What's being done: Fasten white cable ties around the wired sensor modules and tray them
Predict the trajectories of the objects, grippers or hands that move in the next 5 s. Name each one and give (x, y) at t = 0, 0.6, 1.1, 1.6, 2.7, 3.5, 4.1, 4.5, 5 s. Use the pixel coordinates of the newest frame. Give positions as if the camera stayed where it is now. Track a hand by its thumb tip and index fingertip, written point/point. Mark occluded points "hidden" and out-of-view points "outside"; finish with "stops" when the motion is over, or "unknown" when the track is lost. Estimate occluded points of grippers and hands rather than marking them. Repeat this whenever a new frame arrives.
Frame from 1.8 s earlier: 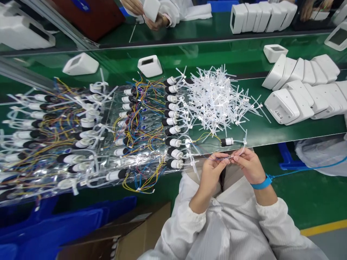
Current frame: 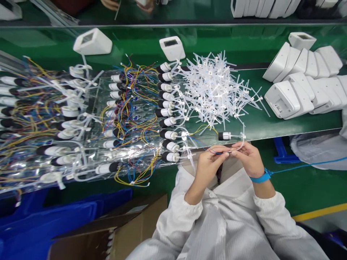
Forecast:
black-and-white wired module with white tie attached: (224, 136) (225, 135) (225, 134) (229, 136) (233, 160) (197, 170) (126, 148) (98, 139) (109, 140)
left hand: (229, 153)/(231, 152) (228, 152)/(228, 152) (232, 159)/(228, 147) (236, 157)/(244, 154) (244, 175)/(241, 155) (190, 185)/(192, 155) (89, 220)/(78, 166) (130, 211)/(128, 199) (183, 176)/(183, 167)
right hand: (230, 153)/(231, 148) (227, 152)/(228, 152) (235, 149)/(234, 148) (241, 149)/(239, 145) (242, 171)/(240, 160) (198, 190)/(187, 168) (105, 166)/(105, 153) (88, 157)/(97, 151) (98, 152)/(101, 142)

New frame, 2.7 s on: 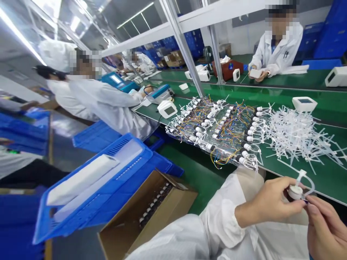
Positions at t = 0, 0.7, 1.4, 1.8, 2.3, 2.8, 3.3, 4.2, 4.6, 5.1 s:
black-and-white wired module with white tie attached: (294, 193) (262, 177) (229, 142) (214, 133) (214, 135) (212, 135) (211, 140) stops
left hand: (308, 207)/(308, 189) (265, 178)/(266, 164) (224, 160)/(218, 140) (214, 176)/(216, 168) (234, 183)/(237, 176) (238, 179)/(239, 175) stops
right hand: (305, 207)/(303, 197) (262, 189)/(262, 170) (224, 145)/(223, 140) (211, 138)/(213, 137) (211, 139)/(213, 135) (215, 133)/(214, 132) (226, 129)/(224, 128) (224, 136)/(222, 130) (222, 134)/(224, 133) (214, 122)/(218, 123)

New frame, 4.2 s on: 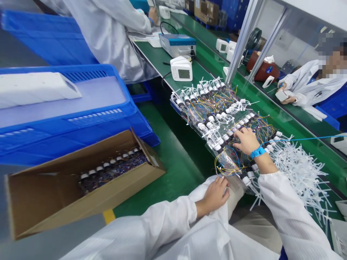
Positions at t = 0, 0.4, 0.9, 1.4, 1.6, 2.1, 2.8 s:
black-and-white wired module: hidden (237, 129) (237, 129) (252, 110) (253, 104) (268, 89) (333, 33)
right hand: (234, 144)/(234, 137) (234, 142)/(235, 141) (237, 128)/(240, 132) (254, 109)/(254, 111) (260, 103)/(261, 106) (277, 88)/(276, 92) outside

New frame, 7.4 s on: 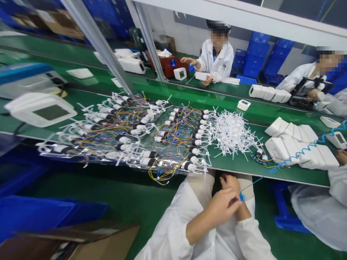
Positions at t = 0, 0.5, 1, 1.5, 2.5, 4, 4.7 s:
black-and-white wired module: (264, 157) (264, 157) (264, 157) (264, 157) hidden (222, 205) (222, 195)
right hand: (221, 178)/(220, 179) (221, 178)/(219, 178) (244, 177)/(241, 176) (276, 156)/(275, 160) unknown

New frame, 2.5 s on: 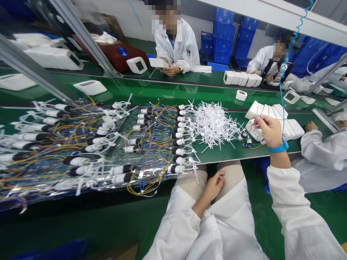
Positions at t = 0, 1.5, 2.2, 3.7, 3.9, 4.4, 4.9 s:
black-and-white wired module: hidden (218, 193) (216, 184) (214, 184) (211, 184) (211, 186) (213, 187)
white cross-shaped cable tie: hidden (231, 140) (231, 141) (228, 180) (226, 179) (227, 181) (226, 182)
left hand: (225, 180)/(225, 176) (221, 181)/(223, 182) (216, 172)/(216, 172) (212, 178)/(210, 181) (215, 185)/(208, 184) (217, 189)/(211, 185) (216, 188)/(212, 186)

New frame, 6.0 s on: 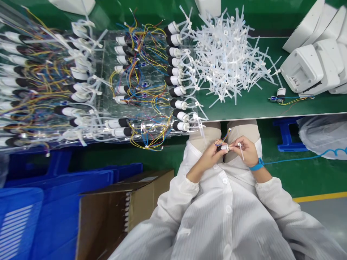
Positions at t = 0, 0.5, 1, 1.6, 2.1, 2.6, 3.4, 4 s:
white cross-shaped cable tie: (240, 144) (240, 144) (239, 145) (240, 143) (240, 146) (239, 145) (237, 152) (228, 148)
left hand: (229, 150)/(227, 149) (230, 150)/(226, 146) (230, 150)/(227, 144) (230, 150)/(226, 145) (230, 150)/(225, 144) (230, 149)/(225, 144) (222, 142)/(220, 139) (215, 137)/(218, 137)
right hand: (229, 148)/(234, 146) (230, 147)/(232, 144) (230, 146)/(232, 145) (230, 146)/(230, 143) (231, 146)/(230, 147) (230, 145)/(229, 146) (232, 155)/(235, 151) (228, 150)/(224, 144)

